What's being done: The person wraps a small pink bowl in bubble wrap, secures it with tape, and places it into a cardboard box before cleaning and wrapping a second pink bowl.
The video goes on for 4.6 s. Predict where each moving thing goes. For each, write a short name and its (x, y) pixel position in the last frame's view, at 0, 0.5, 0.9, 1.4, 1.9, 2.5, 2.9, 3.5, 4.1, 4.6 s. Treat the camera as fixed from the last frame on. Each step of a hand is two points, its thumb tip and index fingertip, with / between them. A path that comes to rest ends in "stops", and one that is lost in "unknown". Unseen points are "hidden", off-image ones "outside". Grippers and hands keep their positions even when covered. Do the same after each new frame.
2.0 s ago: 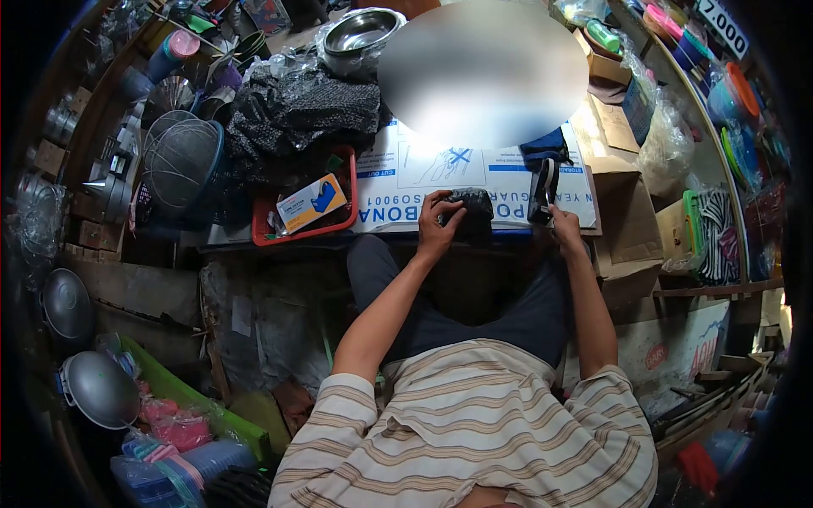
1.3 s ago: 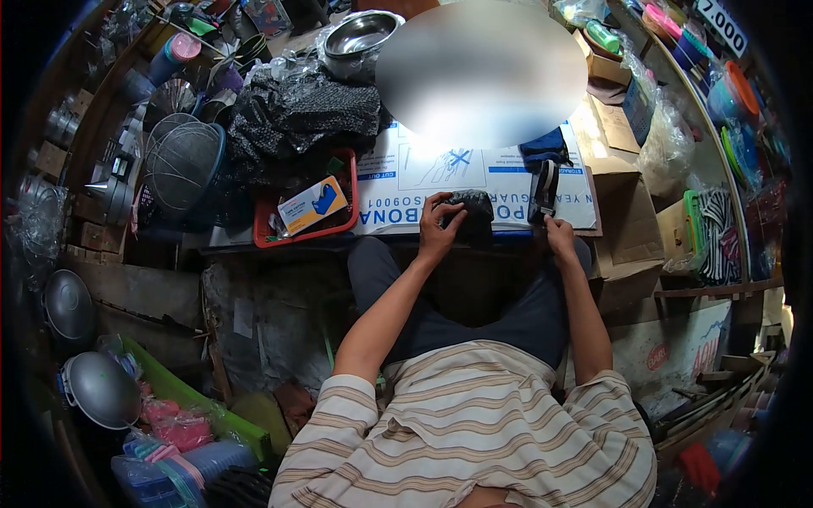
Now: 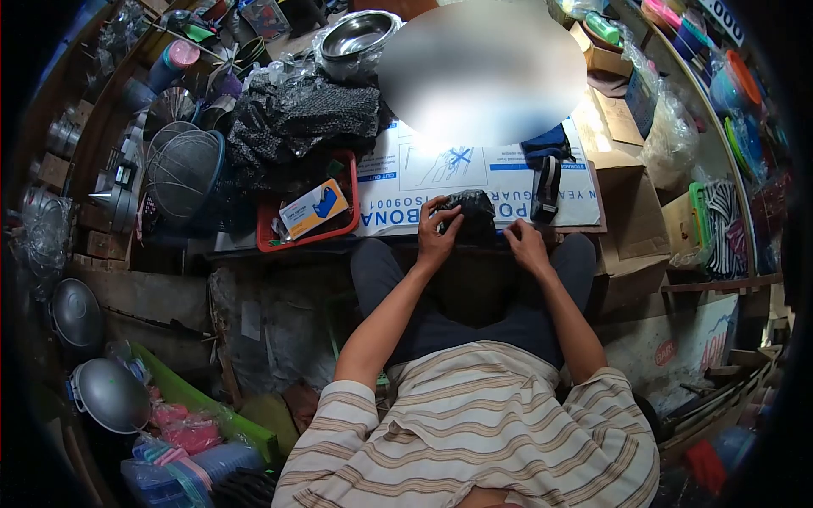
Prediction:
left hand: (461, 218)/(460, 208) (470, 215)/(468, 206) (478, 216)/(476, 204) (478, 216)/(473, 204) (474, 217)/(471, 202) (477, 216)/(475, 201) (475, 216)/(477, 204) (472, 213)/(473, 203) (466, 215)/(465, 203) (466, 218)/(456, 208)
right hand: (506, 231)/(511, 230) (473, 228)/(476, 221) (485, 222)/(488, 214) (484, 219)/(497, 201) (480, 219)/(495, 209) (483, 216)/(495, 211) (484, 213)/(496, 210) (479, 213)/(492, 211) (476, 217)/(490, 214) (458, 256)/(466, 250)

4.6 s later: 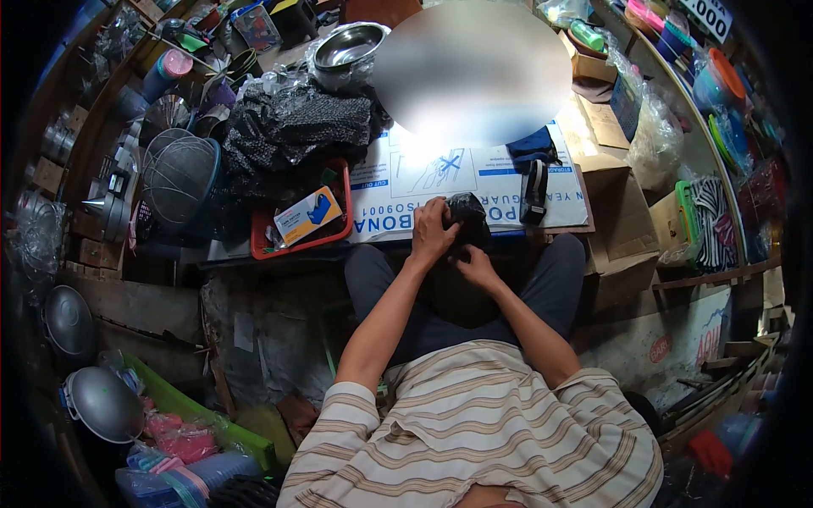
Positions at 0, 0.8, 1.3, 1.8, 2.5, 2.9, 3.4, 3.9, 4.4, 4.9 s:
bowl wrapped in black bubble wrap: (467, 221) (459, 213) (454, 209) (456, 204) (458, 202) (458, 198) (460, 201) (465, 205) (472, 205) (464, 210)
left hand: (458, 220)/(448, 211) (446, 216)/(434, 199) (439, 206)/(435, 201) (455, 206)/(441, 198) (449, 203)/(443, 194) (451, 207)/(443, 196) (459, 216)/(458, 208) (468, 223)/(459, 193) (467, 215)/(466, 199) (454, 213)/(462, 193)
right hand: (450, 258)/(458, 252) (463, 225)/(466, 205) (473, 215)/(477, 197) (472, 207)/(478, 200) (464, 221)/(462, 205) (467, 222)/(464, 206) (467, 209)/(471, 201) (472, 215)/(479, 190) (478, 215)/(470, 187) (476, 211)/(467, 197)

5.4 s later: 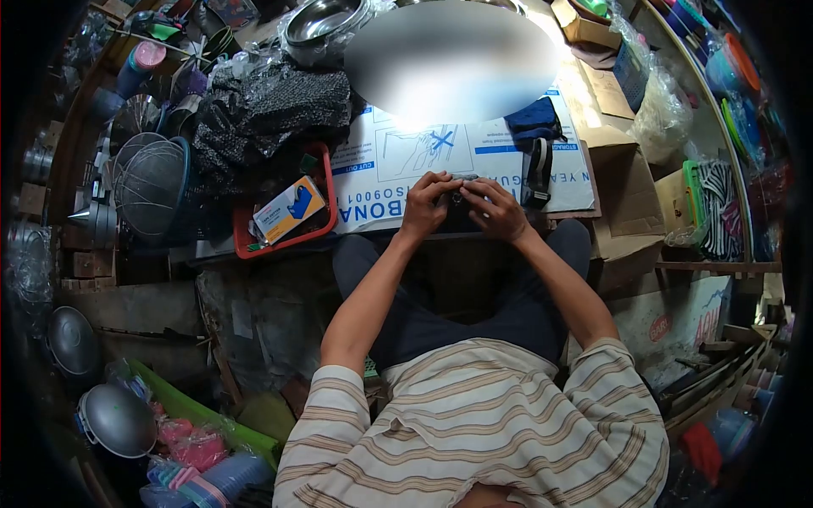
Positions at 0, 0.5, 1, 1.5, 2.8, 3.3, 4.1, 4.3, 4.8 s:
bowl wrapped in black bubble wrap: (457, 197) (467, 197) (457, 202) (465, 201) (473, 204) stops
left hand: (449, 194)/(460, 180) (457, 192)/(460, 187) (458, 202)/(461, 181) (457, 199)/(460, 181) (461, 210)/(464, 190) stops
right hand: (474, 206)/(463, 191) (472, 198)/(474, 183) (467, 199)/(467, 188) (482, 210)/(473, 191) (540, 176)/(540, 185) (542, 185)/(538, 194) (541, 199)/(537, 207) (540, 203)/(538, 210) (541, 210)/(539, 214)

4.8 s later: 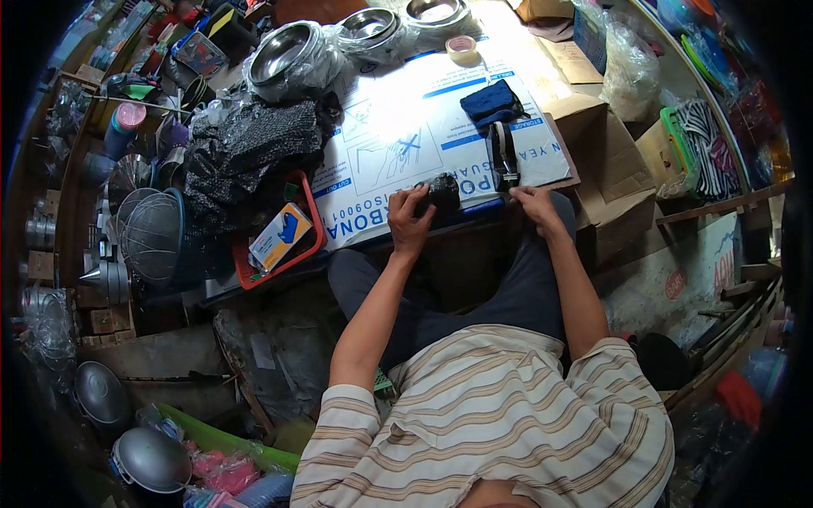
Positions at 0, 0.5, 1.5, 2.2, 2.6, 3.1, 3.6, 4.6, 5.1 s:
bowl wrapped in black bubble wrap: (440, 196) (441, 196) (439, 192) (438, 191) (436, 189) (437, 190) (441, 192) (454, 234) (448, 255)
left hand: (429, 206)/(426, 187) (431, 207)/(427, 186) (432, 205)/(428, 188) (432, 205)/(429, 190) (430, 199)/(431, 189) (431, 201)/(432, 189) (434, 201)/(432, 191) (450, 260)/(423, 232) (433, 254)/(434, 240)
right hand: (512, 188)/(513, 193) (513, 190)/(512, 197) (439, 203)/(440, 202) (440, 201)/(443, 201) (438, 202)/(442, 202) (436, 199)/(446, 196) (445, 205)/(456, 197) (471, 228)/(476, 216) (470, 247)/(491, 228)

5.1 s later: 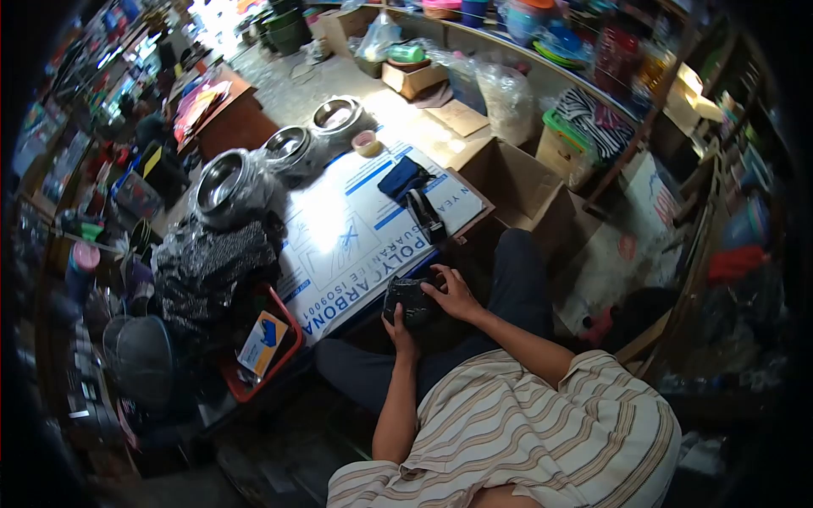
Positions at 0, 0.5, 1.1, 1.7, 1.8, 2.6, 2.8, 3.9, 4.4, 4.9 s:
bowl wrapped in black bubble wrap: (410, 301) (432, 296) (525, 224) (537, 202) (528, 184) (482, 210) (483, 204) (493, 200) stops
left hand: (398, 304)/(395, 296) (426, 305)/(412, 296) (506, 231)/(490, 224) (491, 188)/(479, 180) (489, 189)/(478, 179) (485, 192)/(475, 183) stops
right hand: (424, 285)/(435, 266) (433, 295)/(454, 269) (533, 229)/(535, 222) (548, 206)/(551, 220) (537, 184)/(539, 197) (484, 205)/(492, 210) (486, 206)/(492, 209) (495, 203)/(502, 207) (494, 205)/(499, 199) (497, 210)/(496, 202)

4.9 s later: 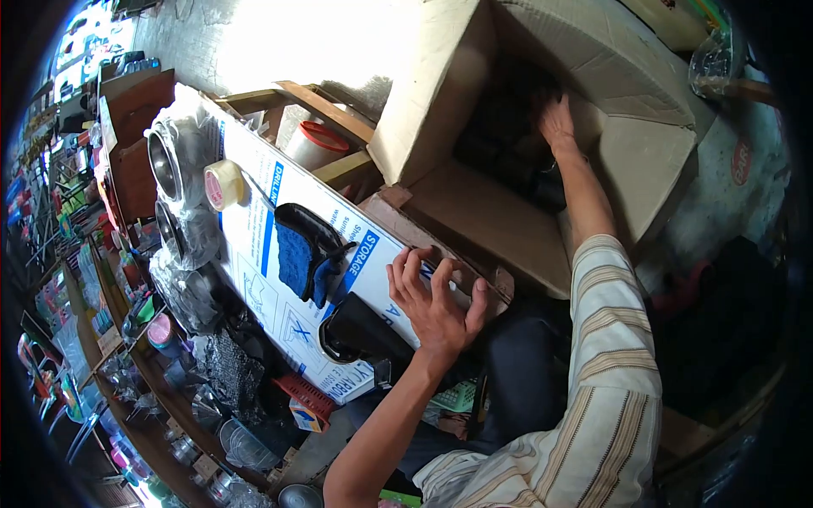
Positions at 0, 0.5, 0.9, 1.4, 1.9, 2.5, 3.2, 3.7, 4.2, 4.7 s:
left hand: (479, 280)/(453, 261) (478, 281)/(453, 262) (481, 287)/(453, 267) (498, 307)/(452, 266) (478, 318)/(478, 295) (412, 407)/(389, 401) (398, 414)/(360, 409) (394, 419)/(372, 408) (379, 420)/(363, 409) (267, 433)/(261, 422)
right hand: (538, 111)/(533, 91) (537, 119)/(533, 106) (520, 172)/(518, 156) (572, 346)/(574, 337) (479, 428)/(480, 422) (420, 451)/(419, 443) (409, 418)/(395, 406) (414, 409)/(395, 398) (387, 391)/(381, 373) (268, 398)/(253, 390)

